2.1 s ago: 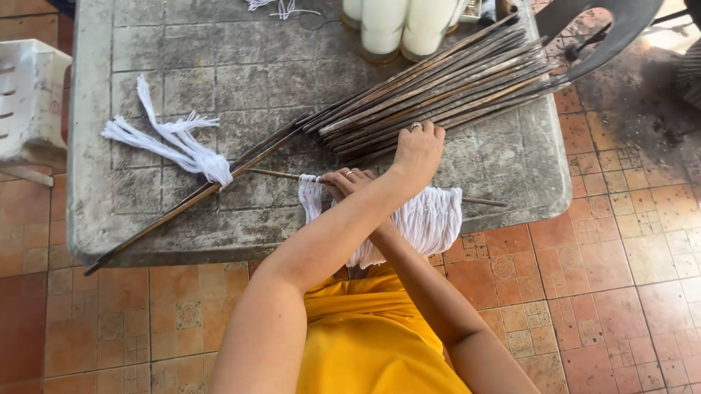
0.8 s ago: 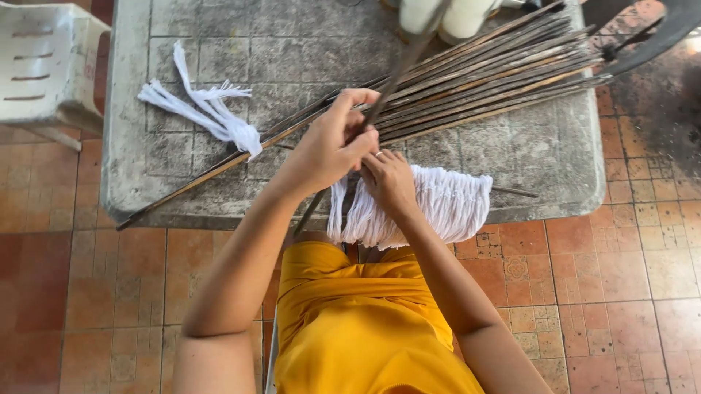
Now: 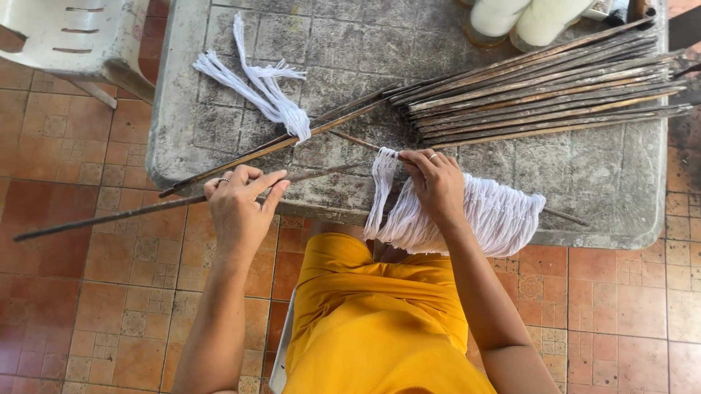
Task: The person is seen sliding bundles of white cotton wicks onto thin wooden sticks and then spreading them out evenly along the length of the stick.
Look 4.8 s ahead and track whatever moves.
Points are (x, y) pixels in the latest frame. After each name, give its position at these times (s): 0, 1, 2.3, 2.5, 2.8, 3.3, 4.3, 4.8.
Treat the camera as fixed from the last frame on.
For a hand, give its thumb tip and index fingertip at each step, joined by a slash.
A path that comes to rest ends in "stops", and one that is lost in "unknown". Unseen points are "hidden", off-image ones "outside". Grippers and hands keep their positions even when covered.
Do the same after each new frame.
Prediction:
thin dark wooden stick: (192, 200) (297, 218) (87, 10) (187, 86) (270, 149) (266, 143) stops
small bundle of white wicks: (380, 192) (374, 205) (209, 49) (219, 66) (230, 85) (240, 81) stops
large bundle of white wicks: (466, 216) (460, 223) (447, 230) (448, 232) (450, 235) (460, 224) (464, 211) (468, 216)
thin wooden stick draped with wicks: (458, 178) (438, 188) (456, 189) (453, 191) (436, 194) (448, 186) (497, 180) (485, 180)
left hand: (287, 184)/(284, 177) (350, 192)/(336, 182) outside unknown
right hand: (405, 165)/(401, 156) (383, 176)/(373, 167) (404, 166)/(395, 155) (400, 169)/(390, 160) (385, 190)/(379, 182) (399, 183)/(395, 174) (522, 181)/(553, 166) (426, 159)/(427, 154)

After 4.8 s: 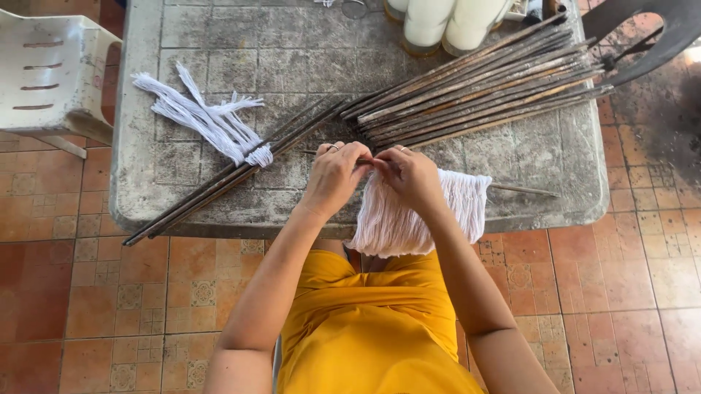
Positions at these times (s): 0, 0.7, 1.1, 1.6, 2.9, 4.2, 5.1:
left hand: (368, 168)/(366, 159) (367, 174)/(367, 175) (374, 178)/(370, 177) (367, 179)/(367, 179) (339, 257)/(343, 258) (361, 180)/(354, 171) (361, 181)/(358, 176)
right hand: (374, 163)/(376, 159) (383, 170)/(373, 155) (382, 172)/(371, 153) (372, 173)/(367, 155) (357, 163)/(355, 154) (360, 167)/(358, 151) (365, 168)/(361, 148)

